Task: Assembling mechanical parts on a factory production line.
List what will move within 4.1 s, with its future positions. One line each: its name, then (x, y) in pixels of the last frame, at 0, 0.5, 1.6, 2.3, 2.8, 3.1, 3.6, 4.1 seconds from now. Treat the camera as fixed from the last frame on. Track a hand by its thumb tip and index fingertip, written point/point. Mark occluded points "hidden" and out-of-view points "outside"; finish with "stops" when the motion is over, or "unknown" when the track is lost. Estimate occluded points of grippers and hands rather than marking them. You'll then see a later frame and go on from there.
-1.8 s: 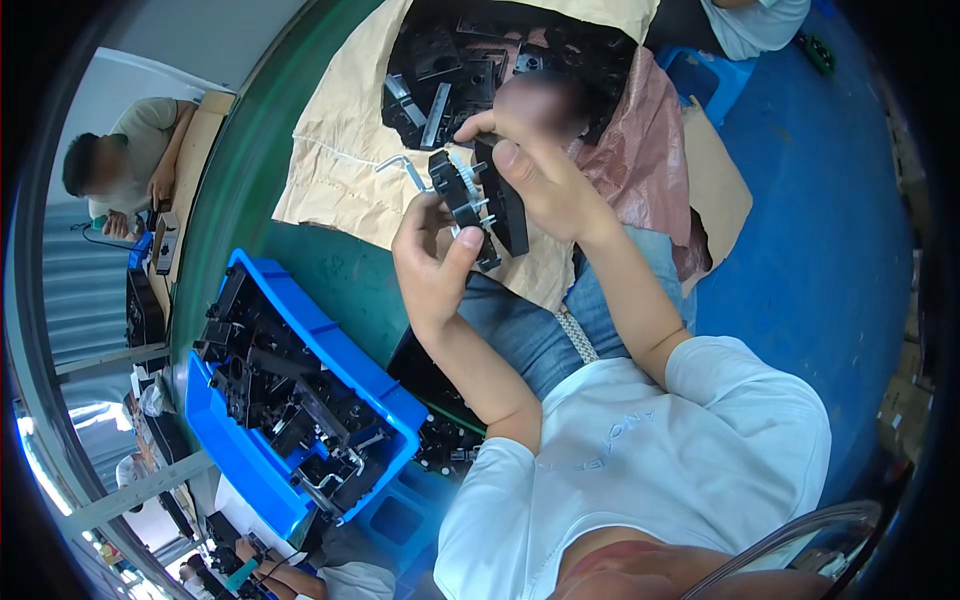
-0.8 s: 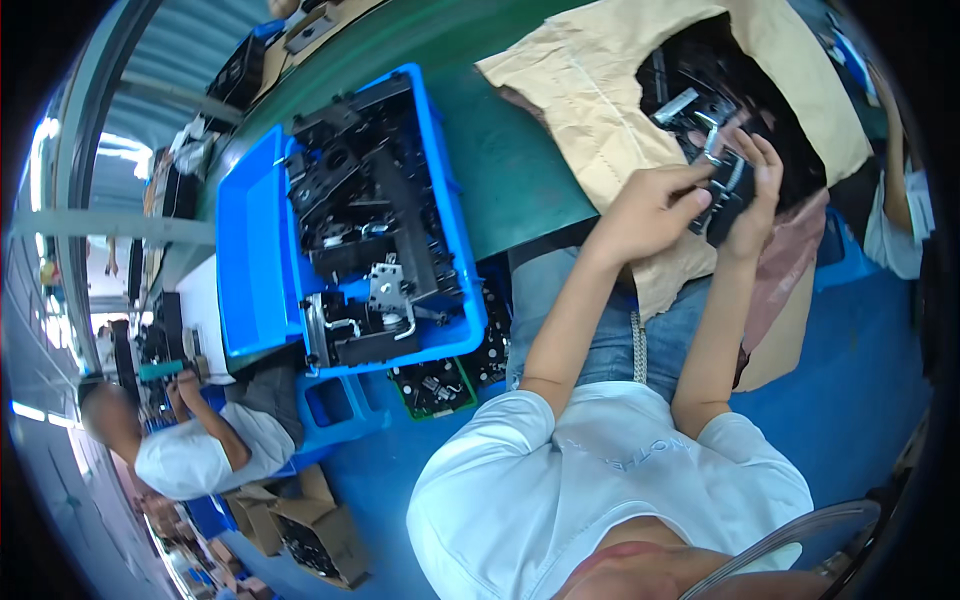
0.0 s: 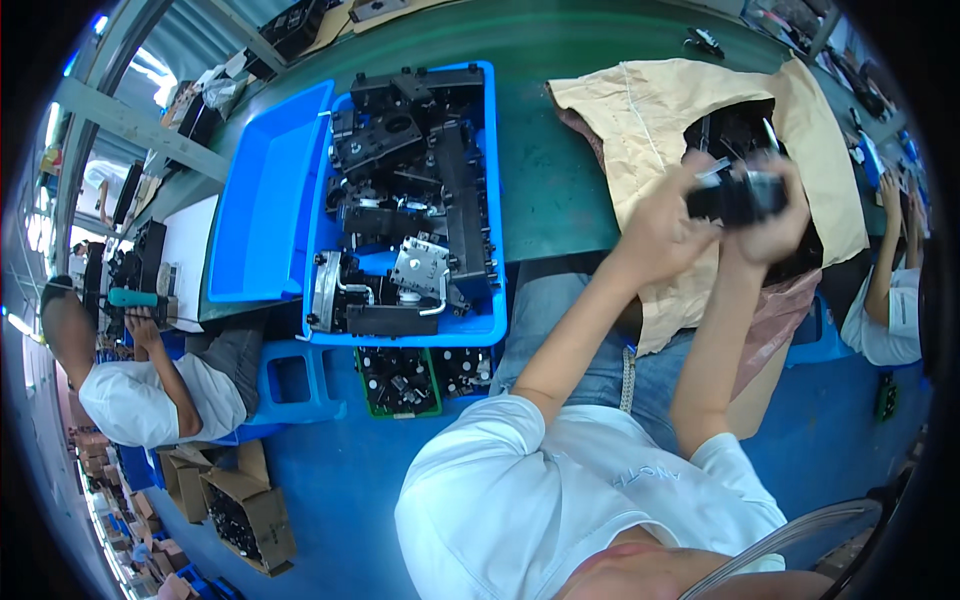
black gearbox with white gears and metal crank: (729, 201) (452, 91) stops
black plastic cover plate: (750, 195) (462, 87) (458, 76) (450, 76) stops
black gearbox with white gears and metal crank: (705, 42) (705, 42) (705, 42) (622, 12) (564, 1) (658, 156) (695, 189) (745, 216)
left hand: (717, 241)/(700, 165) (623, 235)/(619, 229) (572, 192)/(573, 184) (591, 176)/(596, 172) (591, 168)/(593, 150) (671, 195)/(634, 127) (676, 202)/(656, 154) (696, 200)/(706, 169)
right hand: (786, 177)/(758, 164) (462, 45)/(442, 58) (492, 73)/(481, 63) (598, 38)/(564, 25) (582, 31)/outside (675, 192)/(658, 118) (771, 232)/(793, 203) (776, 224)/(807, 217)

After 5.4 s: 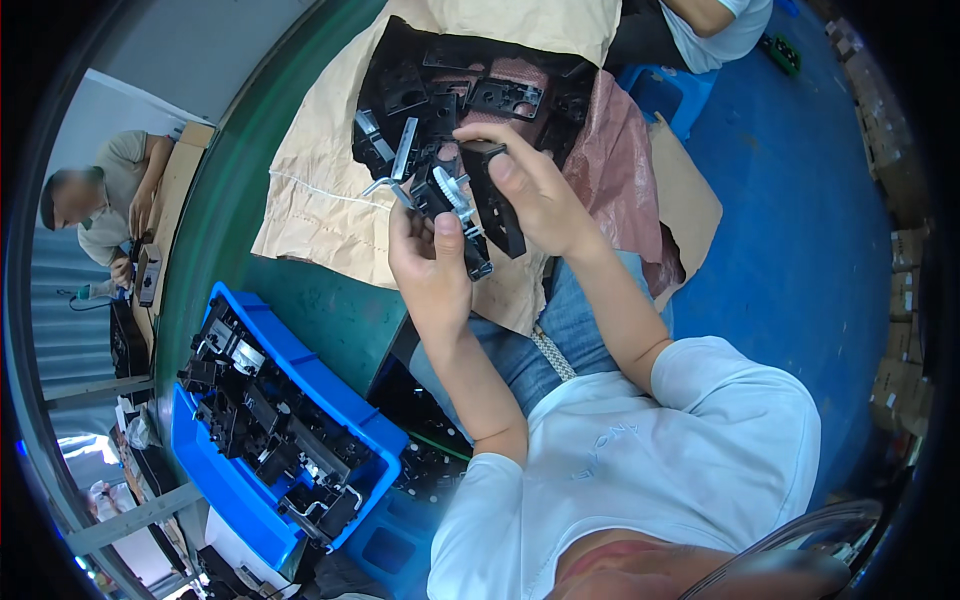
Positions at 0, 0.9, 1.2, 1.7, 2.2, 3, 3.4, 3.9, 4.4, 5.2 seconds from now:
black gearbox with white gears and metal crank: (453, 217) (456, 218) (455, 213) (458, 204) (491, 179) (318, 369) (270, 435) stops
black plastic cover plate: (497, 199) (491, 209) (491, 208) (488, 201) (504, 156) (333, 361) (290, 427) stops
black gearbox with white gears and metal crank: hidden hidden hidden hidden hidden (287, 45) (287, 45) (313, 47) (307, 63) (323, 173)
left hand: (449, 208)/(422, 183) (453, 208)/(422, 182) (462, 206)/(426, 184) (447, 200)/(430, 179) (527, 202)/(484, 171) (316, 290)/(295, 285) (337, 267)/(333, 262) (351, 256)/(347, 250) (359, 257)/(354, 248) (390, 230)/(323, 217)
right hand: (490, 161)/(462, 138) (478, 171)/(452, 151) (473, 172)/(455, 147) (478, 152)/(445, 152) (542, 98)/(496, 99) (329, 493)/(300, 487) (214, 203)/(214, 201) (332, 54)/(328, 49) (335, 75)/(329, 69) (300, 150)/(297, 148)

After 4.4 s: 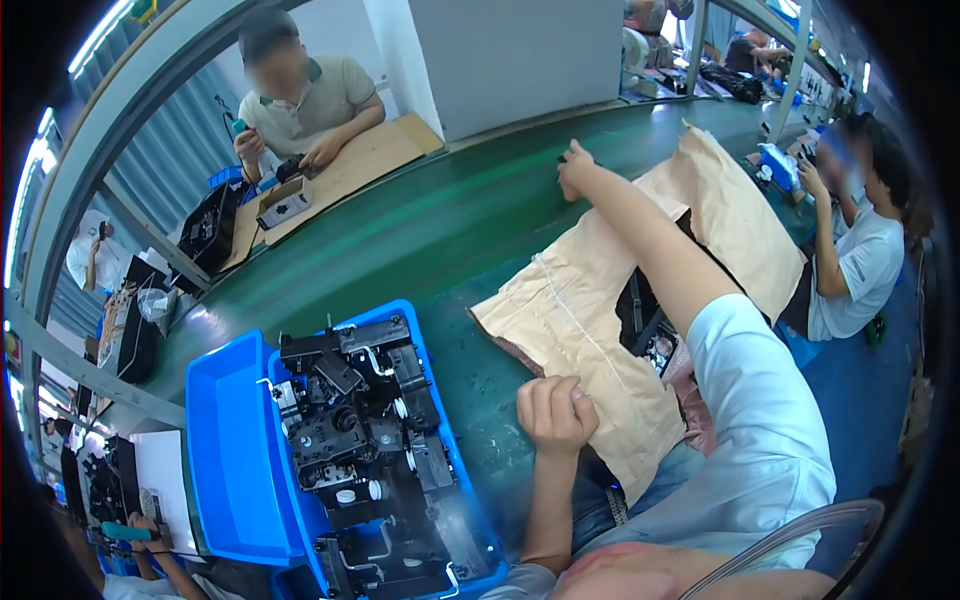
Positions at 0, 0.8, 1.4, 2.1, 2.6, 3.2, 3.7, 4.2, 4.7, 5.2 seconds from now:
black gearbox with white gears and metal crank: (566, 162) (660, 335) (661, 399) (652, 405) (625, 395) (639, 392) (662, 413) (666, 425) (657, 413) (656, 411)
black plastic cover plate: hidden hidden hidden hidden (689, 251) (720, 266) (691, 362) (679, 373) (681, 395) (675, 397)
left hand: (574, 387)/(575, 377) (621, 387)/(584, 342) (673, 423)/(646, 387) (667, 434)/(644, 386) (644, 416)/(613, 395) (655, 414)/(628, 389) (669, 443)/(650, 366) (653, 447)/(664, 382) (675, 420)/(636, 405) (678, 423)/(629, 410)
right hand: (579, 191)/(572, 180) (650, 300)/(634, 287) (718, 313)/(712, 297) (715, 258)/(723, 226) (685, 266)/(687, 225) (719, 266)/(717, 240) (710, 374)/(708, 331) (711, 386)/(669, 345) (710, 385)/(681, 366) (701, 389)/(681, 364)

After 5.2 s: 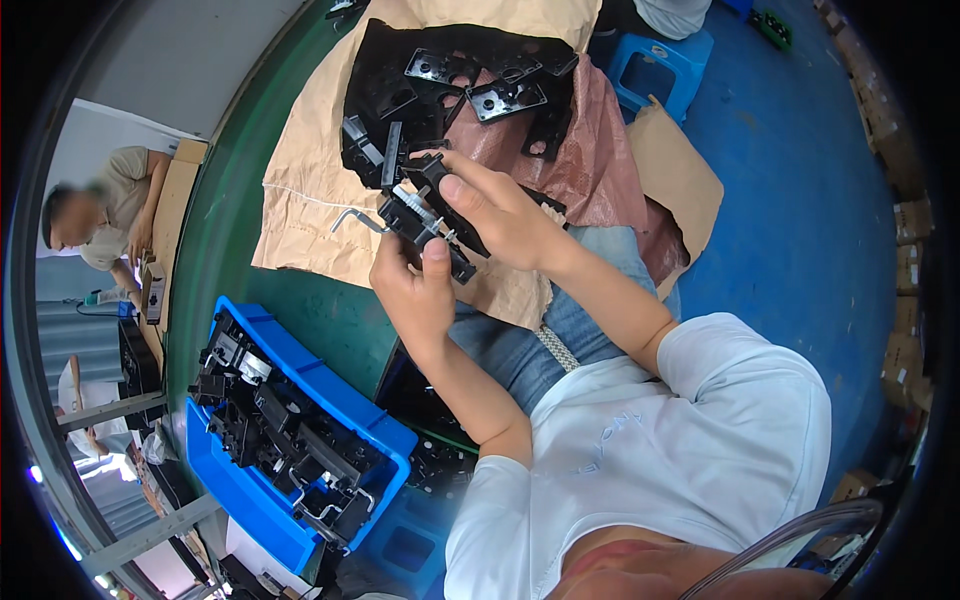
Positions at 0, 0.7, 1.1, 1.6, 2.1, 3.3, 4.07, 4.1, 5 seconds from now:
black gearbox with white gears and metal crank: (425, 234) (430, 210) (434, 207) (201, 528) (271, 526) (270, 500) stops
black plastic cover plate: (447, 202) (448, 203) (435, 185) (194, 522) (265, 523) (266, 498) stops
black gearbox with white gears and metal crank: (345, 12) (345, 12) (345, 12) (345, 12) (345, 12) (237, 162) (233, 218) (243, 216) (325, 280)
left hand: (441, 234)/(422, 245) (447, 215)/(425, 210) (470, 235)/(427, 200) (355, 256)/(335, 223) (386, 228)/(363, 217) (323, 295)/(322, 289) (325, 290)/(290, 286) (324, 292)/(284, 290) (352, 270)/(315, 270)
right hand: (444, 180)/(421, 169) (446, 171)/(417, 154) (444, 225)/(409, 149) (224, 537)/(180, 505) (281, 517)/(266, 525) (246, 159)/(213, 150) (244, 214)/(183, 218) (253, 228)/(184, 234) (525, 119)/(483, 75)

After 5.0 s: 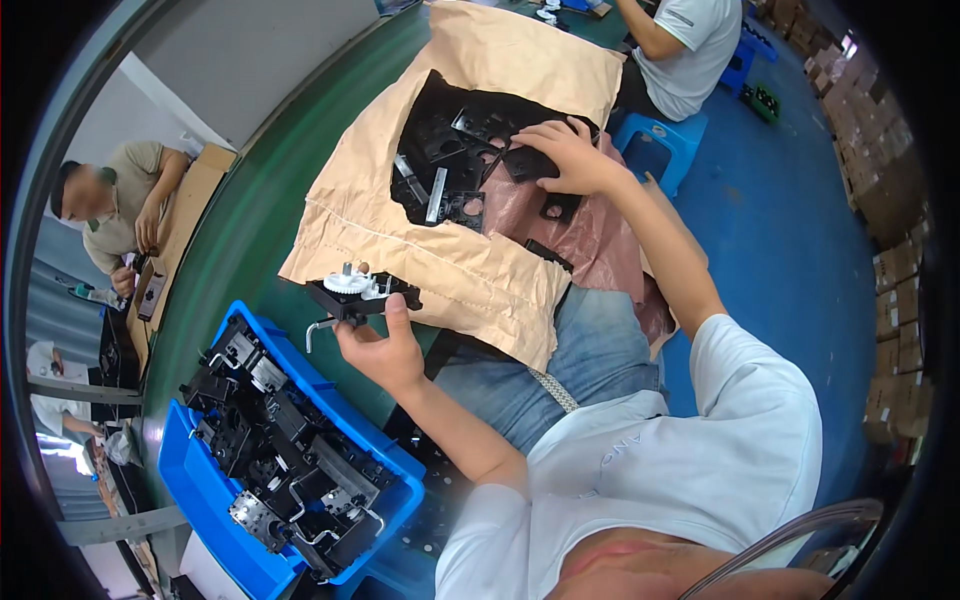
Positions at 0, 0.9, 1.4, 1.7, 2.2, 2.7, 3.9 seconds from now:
black gearbox with white gears and metal crank: (365, 295) (380, 294) (395, 294) (398, 293) (423, 280) (431, 274) (444, 263)
black plastic cover plate: (530, 160) (542, 144) (511, 203) (491, 208) (484, 232) (490, 231) (492, 232)
left hand: (395, 290)/(351, 287) (416, 293)/(357, 267) (444, 290)/(383, 256) (448, 289)/(390, 256) (468, 282)/(429, 266) (479, 278)/(438, 268) (478, 264)/(438, 253)
right hand: (548, 184)/(518, 140) (536, 132)/(539, 119) (492, 195)/(483, 187) (507, 190)/(460, 186) (481, 230)/(449, 197) (489, 224)/(453, 197) (488, 214)/(453, 203)

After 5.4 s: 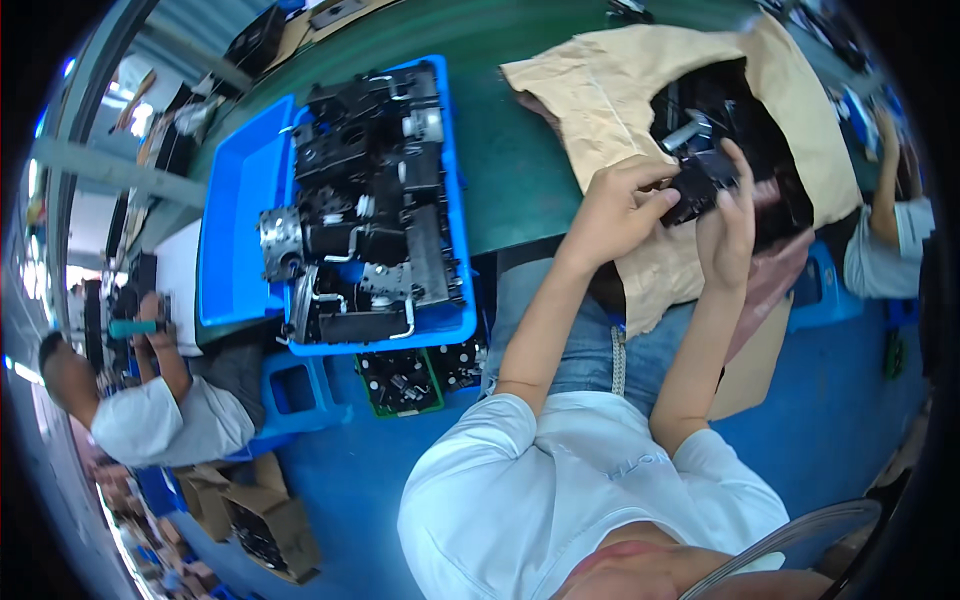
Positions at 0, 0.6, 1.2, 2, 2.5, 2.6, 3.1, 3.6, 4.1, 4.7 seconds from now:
black gearbox with white gears and metal crank: (689, 192) (282, 337) (338, 291) stops
black plastic cover plate: (706, 180) (515, 224) (341, 283) stops
black gearbox with white gears and metal crank: (629, 11) (629, 11) (629, 11) (532, 26) (598, 105) (615, 147) (632, 160) (646, 167) (669, 183) (663, 205)
black plastic cover plate: (711, 267) (711, 267) (711, 267) (711, 267) (711, 267) (711, 267) (706, 263) (715, 250) (758, 242) (744, 223)
left hand: (673, 195)/(675, 172) (567, 136)/(594, 138) (543, 154)/(540, 151) (560, 157)/(560, 151) (608, 166)/(588, 126) (637, 189)/(605, 145) (659, 197)/(633, 154) (665, 199)/(642, 154) (688, 214)/(677, 166) (659, 233)/(667, 182)
right hand: (723, 187)/(721, 139) (306, 363)/(267, 304) (307, 135)/(301, 112) (545, 38)/(509, 22) (614, 141)/(564, 74) (631, 180)/(590, 103) (705, 250)/(715, 231) (704, 243)/(710, 230) (769, 224)/(763, 203) (760, 202)/(737, 171)

